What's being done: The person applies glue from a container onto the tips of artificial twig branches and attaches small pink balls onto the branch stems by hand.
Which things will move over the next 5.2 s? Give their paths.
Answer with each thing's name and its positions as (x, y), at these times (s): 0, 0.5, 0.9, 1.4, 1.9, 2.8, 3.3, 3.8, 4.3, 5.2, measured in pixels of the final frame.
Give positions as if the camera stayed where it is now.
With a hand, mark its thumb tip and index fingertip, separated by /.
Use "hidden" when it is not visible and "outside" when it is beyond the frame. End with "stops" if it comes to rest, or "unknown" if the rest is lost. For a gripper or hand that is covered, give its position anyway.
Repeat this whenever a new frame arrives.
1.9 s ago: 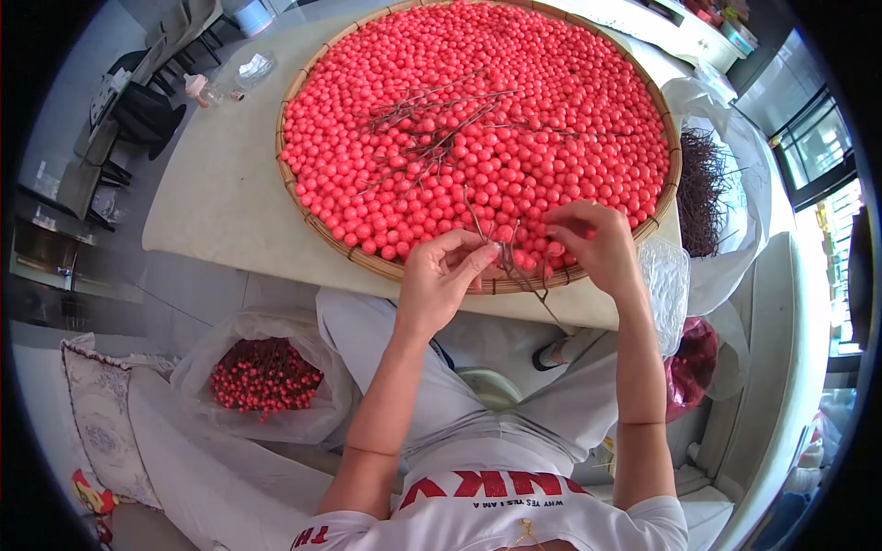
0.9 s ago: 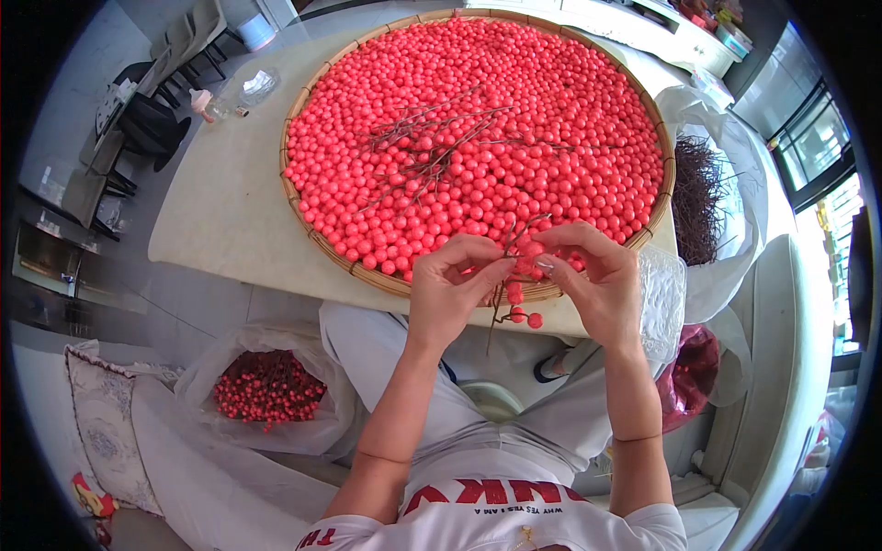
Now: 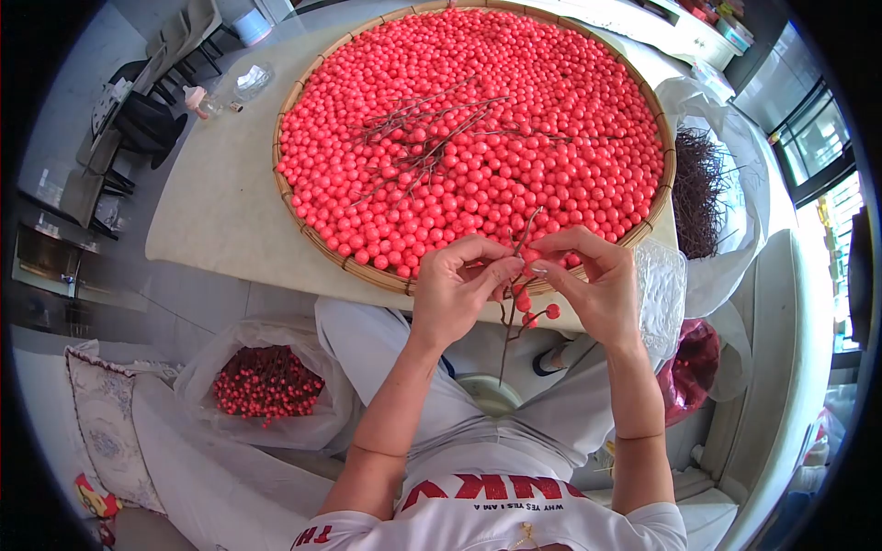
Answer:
brown twig with pink berries: (521, 289) (509, 282) (511, 280) (517, 282) (518, 281) (519, 280) (472, 296) (473, 307) (483, 314) (499, 295)
small pink ball: hidden hidden hidden hidden hidden hidden (521, 235) (511, 249) (515, 255) (508, 245)
left hand: (511, 266)/(513, 262) (500, 272)/(496, 260) (504, 281)/(497, 262) (512, 283)/(507, 272) (512, 282)/(508, 272) (506, 268)/(503, 256) (465, 262)/(476, 257) (468, 261)/(490, 270) (482, 262)/(499, 273) (485, 252)/(486, 238)
right hand: (537, 268)/(535, 249) (559, 250)/(554, 234) (544, 268)/(540, 247) (548, 270)/(543, 252) (547, 270)/(539, 253) (549, 274)/(542, 256) (537, 237)/(530, 225) (523, 255)/(518, 232) (522, 264)/(516, 242) (522, 250)/(516, 232)

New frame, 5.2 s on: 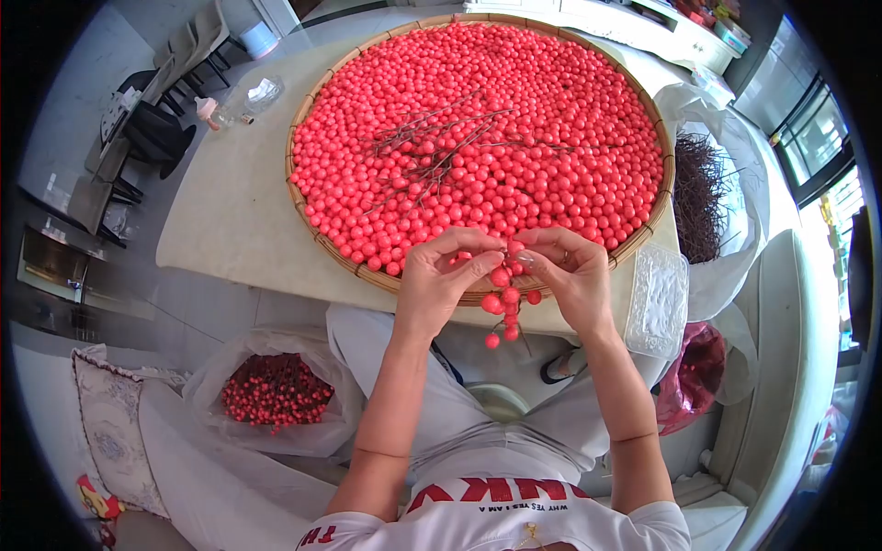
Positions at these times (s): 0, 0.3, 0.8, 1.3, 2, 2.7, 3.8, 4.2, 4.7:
brown twig with pink berries: (506, 296) (481, 297) (481, 307) (493, 308) (506, 314) (443, 294) (265, 163) (277, 162) (274, 168)
small pink ball: (514, 249) (488, 250) hidden hidden hidden hidden hidden hidden hidden
small pink ball: hidden hidden (520, 230) (524, 251) (525, 259) (413, 216) hidden hidden hidden
left hand: (492, 255)/(493, 243) (472, 258)/(473, 246) (479, 260)/(481, 248) (497, 265)/(500, 255) (507, 273)/(511, 260) (400, 236)/(409, 218) (251, 223)/(255, 222) (261, 211)/(254, 210) (294, 196)/(303, 192)
right hand: (527, 253)/(521, 237) (529, 234)/(526, 219) (522, 235)/(520, 219) (530, 265)/(527, 242) (537, 273)/(531, 252) (486, 375)/(482, 369) (467, 279)/(459, 270) (618, 267)/(611, 267) (700, 282)/(698, 281)

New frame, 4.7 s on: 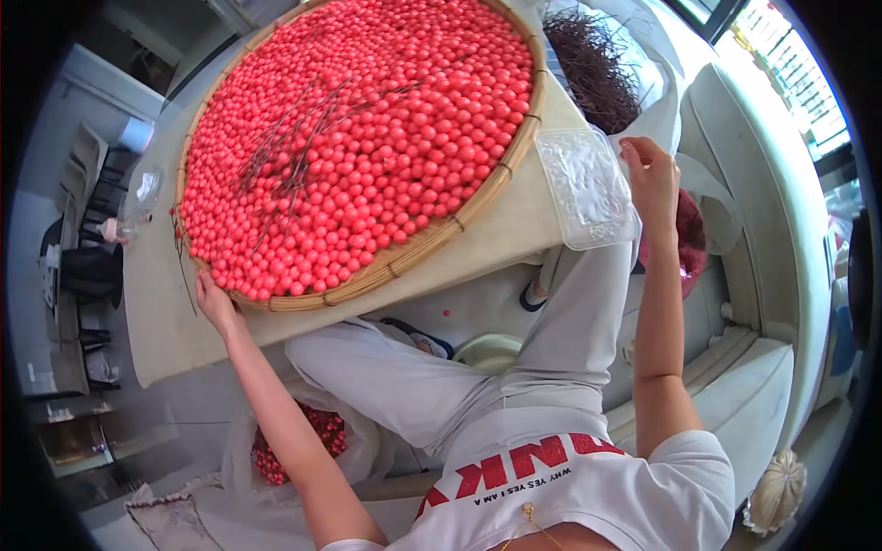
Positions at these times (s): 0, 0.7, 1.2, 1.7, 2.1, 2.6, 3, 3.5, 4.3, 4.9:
brown branched twig: (393, 92) (393, 92) (393, 92) (393, 92) (384, 91) (380, 74) (402, 39) (558, 160) (535, 175) (416, 110)
left hand: (198, 269)/(205, 260) (206, 397)/(255, 424) unknown
right hand: (621, 146)/(619, 146) (600, 129)/(605, 135) (598, 109)/(595, 108) (431, 70)/(424, 67) (419, 52)/(408, 53) (422, 46)/(414, 40) (444, 47)/(450, 44) (587, 212)/(589, 219) (539, 192)/(532, 184) (441, 157)/(441, 157)

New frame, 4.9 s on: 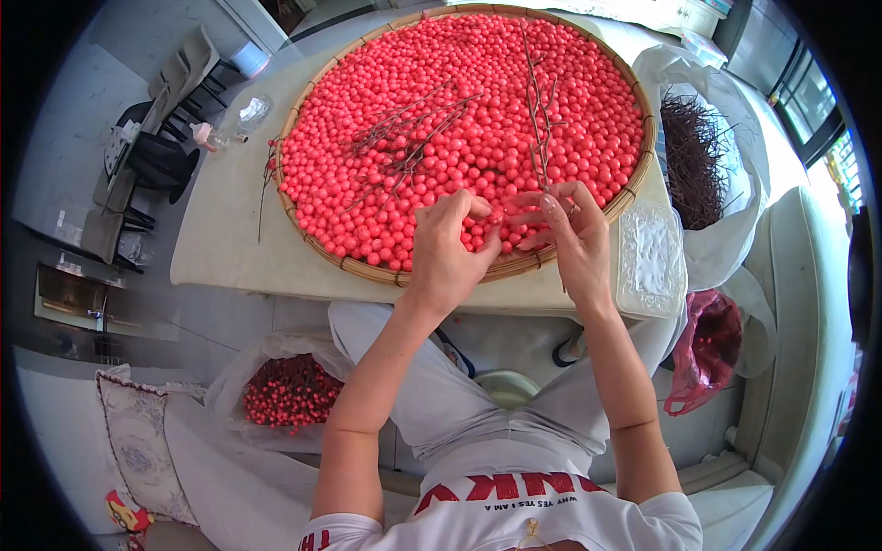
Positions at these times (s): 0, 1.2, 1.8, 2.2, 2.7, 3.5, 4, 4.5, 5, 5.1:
brown branched twig: (542, 152) (664, 199) (777, 268) (779, 359) (709, 293) (673, 284) (670, 290) (669, 287) stops
small pink ball: (496, 216) (618, 211) (717, 321) (740, 357) hidden hidden hidden hidden hidden hidden
left hand: (490, 232)/(488, 214) (521, 230)/(522, 204) (494, 201)/(491, 186) (505, 206)/(509, 186) (625, 305)/(638, 294) (643, 289)/(664, 275) (634, 284)/(663, 268) (636, 283)/(667, 270) stops
right hand: (549, 199)/(549, 200) (620, 220)/(623, 206) (744, 295)/(740, 289) (761, 362)/(760, 359) (698, 347)/(690, 348) (666, 333)/(664, 350) (666, 336)/(662, 355) (663, 336)/(662, 352) stops

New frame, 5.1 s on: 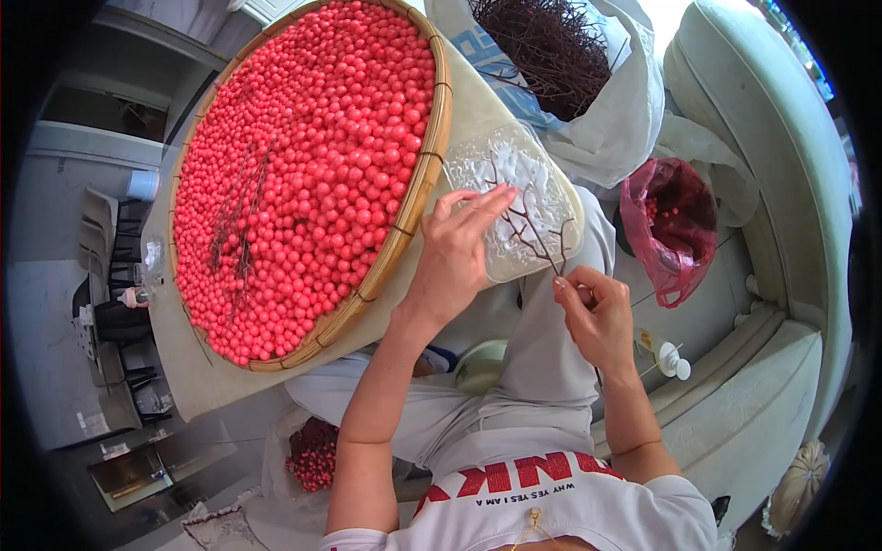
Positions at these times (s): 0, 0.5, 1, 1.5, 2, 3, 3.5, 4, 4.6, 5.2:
brown branched twig: (532, 229) (532, 229) (531, 229) (496, 228) (505, 229) (268, 306) (245, 320) (229, 324) (236, 314) (237, 322)
small pink ball: hidden hidden hidden hidden hidden hidden hidden hidden (221, 298) (231, 273)
left hand: (488, 244)/(518, 210) (489, 257)/(507, 228) (500, 255)/(517, 230) (491, 256)/(516, 231) (480, 262)/(510, 233) (279, 351)/(277, 334) (256, 339)/(254, 325) (236, 350)/(241, 347) (254, 353)/(258, 350) (249, 343)/(254, 339)
right hand: (560, 288)/(568, 307) (561, 285)/(569, 306) (560, 288)/(569, 306) (531, 276)/(542, 291) (535, 280)/(543, 292) (322, 354)/(324, 354) (307, 302)/(307, 296) (309, 240)/(300, 228) (234, 302)/(220, 294) (233, 284)/(232, 264)

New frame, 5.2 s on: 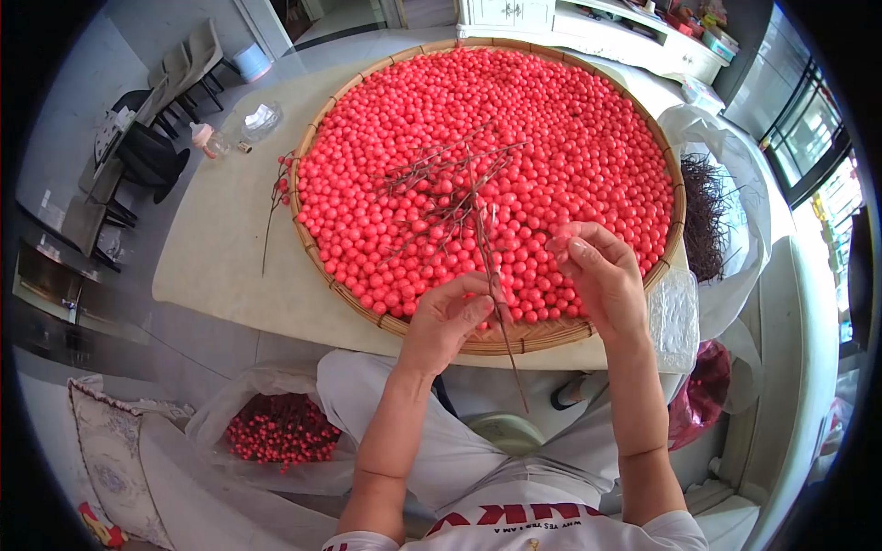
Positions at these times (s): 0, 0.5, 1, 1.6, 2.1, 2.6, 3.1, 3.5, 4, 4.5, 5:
brown branched twig: (492, 275) (491, 275) (493, 283) (493, 282) (486, 276) (473, 274) (496, 280) (496, 282) (476, 283) (474, 286) (464, 288)
small pink ball: (562, 237) (530, 296) (529, 296) (525, 298) (510, 308) (517, 312) (525, 316) hidden hidden hidden hidden
small pink ball: hidden hidden hidden hidden hidden (517, 313) (509, 285) (505, 285) hidden hidden hidden
left hand: (493, 306)/(499, 306) (502, 306)/(504, 294) (507, 307)/(506, 299) (509, 305)/(509, 297) (498, 296)/(501, 285) (476, 288)/(484, 278) (490, 299)/(497, 290) (496, 299)/(500, 293) (471, 289)/(468, 276) (474, 289)/(472, 275) (478, 301)/(478, 289)
right hand: (565, 248)/(564, 229) (536, 305)/(532, 284) (541, 299)/(529, 283) (529, 308)/(530, 287) (521, 316)/(519, 295) (530, 306)/(522, 291) (521, 299)/(516, 281) (517, 300)/(511, 280) (530, 295)/(527, 282) (517, 298)/(515, 280) (516, 299)/(508, 276)

